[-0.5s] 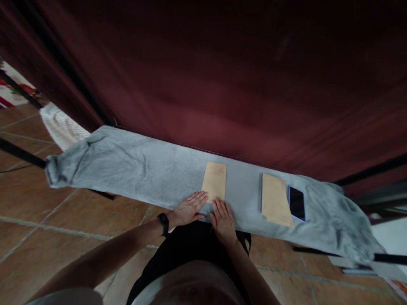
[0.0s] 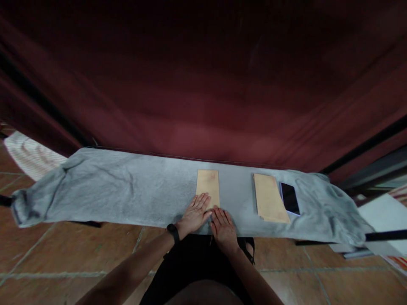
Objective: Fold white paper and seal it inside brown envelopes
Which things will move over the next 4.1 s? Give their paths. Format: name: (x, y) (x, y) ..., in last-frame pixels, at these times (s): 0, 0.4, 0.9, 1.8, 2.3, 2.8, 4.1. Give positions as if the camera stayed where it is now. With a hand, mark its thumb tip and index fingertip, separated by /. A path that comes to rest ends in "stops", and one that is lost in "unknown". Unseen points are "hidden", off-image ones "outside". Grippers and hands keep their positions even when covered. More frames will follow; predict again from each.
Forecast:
single brown envelope: (207, 188) (207, 188) (207, 188) (208, 189) (219, 188) (212, 192) (212, 192)
left hand: (210, 213)/(211, 199) (216, 187)/(215, 177) (216, 190)/(217, 181) (200, 205)/(194, 191) unknown
right hand: (213, 223)/(211, 212) (212, 223)/(210, 210) (211, 222)/(210, 210) (208, 218)/(209, 206) (222, 202)/(213, 207) (220, 217)/(216, 209) (216, 222)/(215, 209)

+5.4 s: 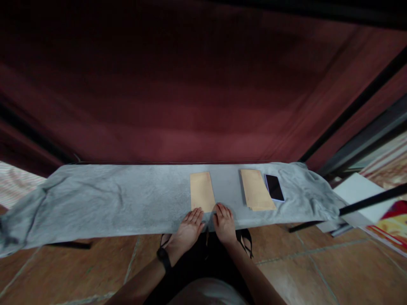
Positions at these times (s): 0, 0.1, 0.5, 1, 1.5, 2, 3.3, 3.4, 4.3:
single brown envelope: (202, 191) (202, 191) (201, 189) (201, 182) (206, 195) stops
left hand: (202, 225)/(205, 214) (201, 224)/(205, 214) (202, 215)/(205, 209) (198, 199)/(198, 199) (206, 212)/(207, 219) (214, 228)/(214, 212) (215, 191)/(212, 181) (212, 192)/(207, 182) (200, 202)/(195, 196)
right hand: (217, 215)/(214, 206) (218, 214)/(214, 206) (215, 207)/(212, 203) (212, 207)/(209, 204) (214, 211)/(213, 213) (220, 212)/(218, 205) (211, 225)/(210, 211) (211, 225)/(210, 211) (207, 217)/(210, 207)

